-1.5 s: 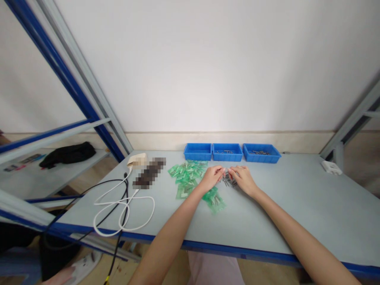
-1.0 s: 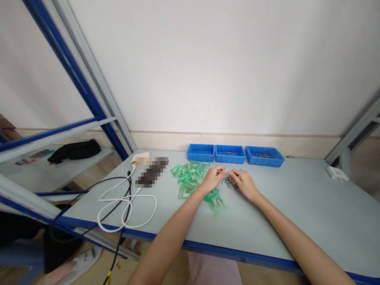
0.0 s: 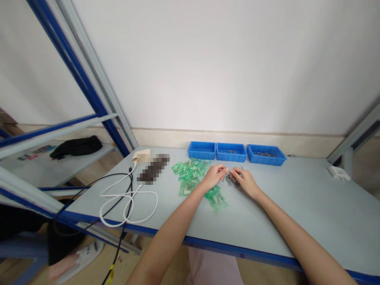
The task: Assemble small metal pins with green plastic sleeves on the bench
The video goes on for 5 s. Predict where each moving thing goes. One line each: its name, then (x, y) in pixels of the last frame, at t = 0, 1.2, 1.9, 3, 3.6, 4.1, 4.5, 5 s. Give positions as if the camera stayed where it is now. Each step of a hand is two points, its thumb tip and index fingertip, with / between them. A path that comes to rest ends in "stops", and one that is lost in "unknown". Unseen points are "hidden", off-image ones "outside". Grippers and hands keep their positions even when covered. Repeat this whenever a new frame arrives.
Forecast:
small metal pin: hidden (241, 171) (229, 171) (231, 170) (230, 170) (230, 170) (230, 170) (234, 151)
left hand: (229, 169)/(226, 175) (224, 163)/(223, 174) (232, 169)/(227, 177) (231, 169)/(227, 174) (231, 169)/(227, 174) (230, 169)/(227, 175) (230, 170)/(228, 173) (222, 161)/(222, 170)
right hand: (231, 171)/(231, 179) (244, 170)/(245, 172) (231, 171)/(231, 171) (233, 170)/(232, 176) (232, 170)/(232, 175) (232, 170)/(233, 176) (232, 170)/(231, 172) (235, 149)/(236, 160)

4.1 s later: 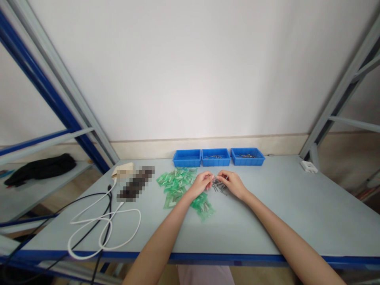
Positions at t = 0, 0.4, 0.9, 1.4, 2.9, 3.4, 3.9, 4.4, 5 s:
small metal pin: (215, 177) (215, 176) (217, 157) hidden hidden hidden hidden hidden hidden
small metal pin: hidden hidden hidden hidden (223, 176) (214, 178) stops
left hand: (215, 176)/(213, 181) (215, 176)/(214, 180) (207, 168)/(208, 177) (207, 169)/(208, 177) (210, 173)/(211, 180) (214, 176)/(213, 182) (215, 175)/(213, 179) stops
right hand: (217, 177)/(218, 182) (217, 176)/(216, 178) (218, 156)/(221, 165) (241, 154)/(239, 156) (225, 179)/(225, 180) (215, 178)/(216, 178) (218, 174)/(220, 183) (217, 173)/(220, 181) (216, 176)/(221, 184)

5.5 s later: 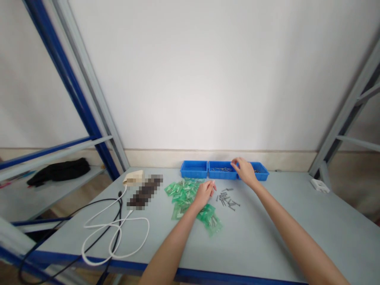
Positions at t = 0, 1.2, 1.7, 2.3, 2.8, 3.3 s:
small metal pin: hidden (223, 192) (223, 188) (223, 189) (222, 165) hidden
left hand: (214, 181)/(216, 190) (223, 190)/(220, 196) (224, 188)/(220, 194) (224, 188)/(221, 196) (191, 181)/(188, 177) (144, 209)/(138, 198)
right hand: (231, 164)/(231, 164) (224, 191)/(224, 191) (225, 189)/(226, 193) (225, 189)/(227, 195) (225, 160)/(223, 169) (244, 179)/(241, 186)

